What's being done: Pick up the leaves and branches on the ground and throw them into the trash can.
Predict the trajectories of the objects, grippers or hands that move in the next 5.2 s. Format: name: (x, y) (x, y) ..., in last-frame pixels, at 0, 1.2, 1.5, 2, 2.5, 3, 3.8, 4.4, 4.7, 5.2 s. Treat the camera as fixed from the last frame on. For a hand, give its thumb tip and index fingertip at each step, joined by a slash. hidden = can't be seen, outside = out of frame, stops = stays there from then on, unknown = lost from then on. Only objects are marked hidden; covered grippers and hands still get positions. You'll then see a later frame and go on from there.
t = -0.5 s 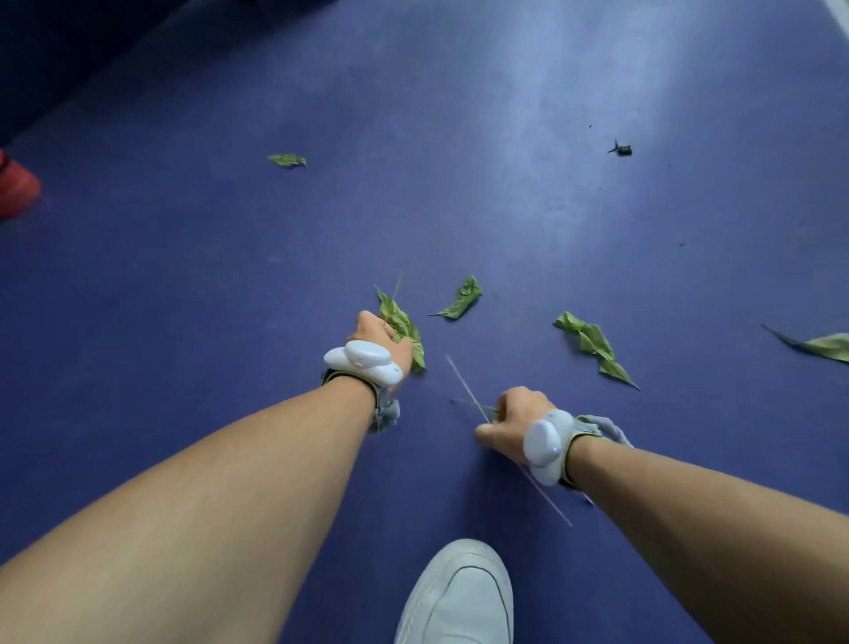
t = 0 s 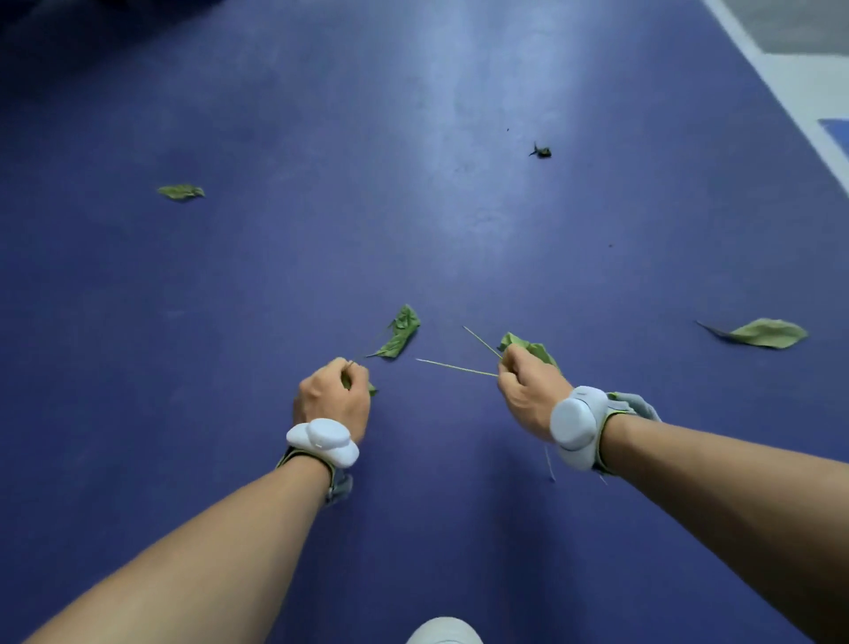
long green leaf with stem: (356, 382) (467, 329) (525, 324) (588, 331) (565, 359) (579, 315) (489, 119) (474, 116) (443, 105) (309, 127)
bunch of thin twigs: (501, 369) (547, 367) (626, 342) (760, 320) (779, 313) (748, 321) (654, 114) (545, 131) (515, 142) (388, 97)
curled green leaf: (399, 333) (510, 353) (543, 359) (578, 372) (579, 368) hidden hidden hidden hidden hidden
crumpled long green leaf: (529, 351) (552, 367) (620, 346) hidden hidden hidden hidden hidden hidden hidden
broad pale green leaf: (764, 333) (764, 333) (764, 333) (733, 335) (733, 337) (720, 336) hidden hidden hidden hidden
left hand: (346, 364)/(343, 394) (469, 329)/(461, 333) (524, 327)/(532, 340) (587, 326)/(582, 332) (579, 374)/(566, 355) (589, 309)/(567, 326) (490, 132)/(515, 126) (475, 131)/(489, 119) (450, 118)/(452, 112) (334, 126)/(319, 127)
right hand: (503, 370)/(509, 378) (545, 386)/(561, 392) (639, 355)/(642, 369) (788, 334)/(751, 344) (765, 321)/(778, 336) (738, 338)/(749, 342) (659, 126)/(632, 120) (542, 143)/(544, 135) (517, 146)/(522, 149) (387, 111)/(388, 101)

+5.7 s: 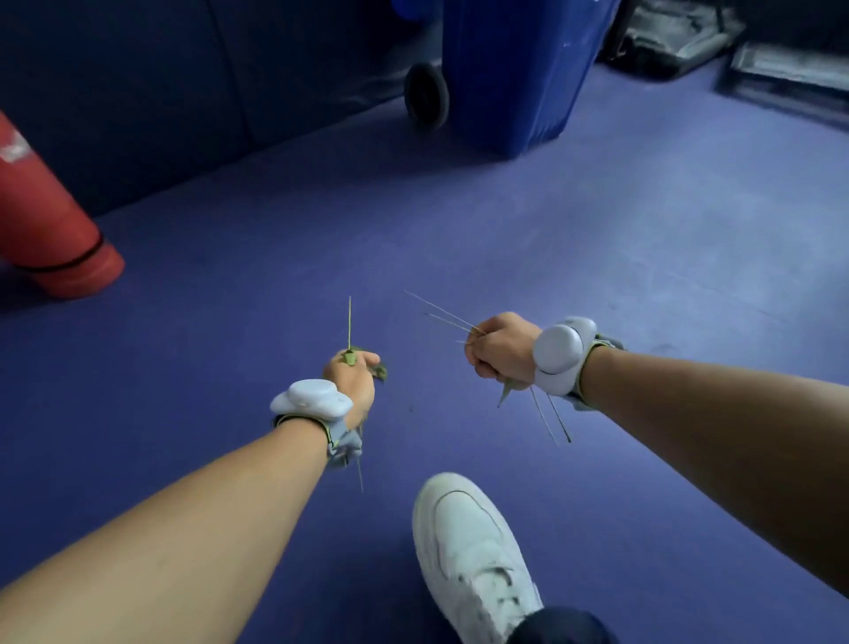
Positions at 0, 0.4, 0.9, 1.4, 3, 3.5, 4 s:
long green leaf with stem: (349, 359) (358, 348) (386, 242) hidden outside outside hidden
bunch of thin twigs: (478, 335) (443, 336) (481, 198) hidden outside outside outside
left hand: (350, 359)/(378, 361) (384, 369)/(364, 356) (401, 262)/(406, 254) unknown
right hand: (485, 353)/(475, 365) (442, 357)/(433, 356) (482, 199)/(498, 225) unknown

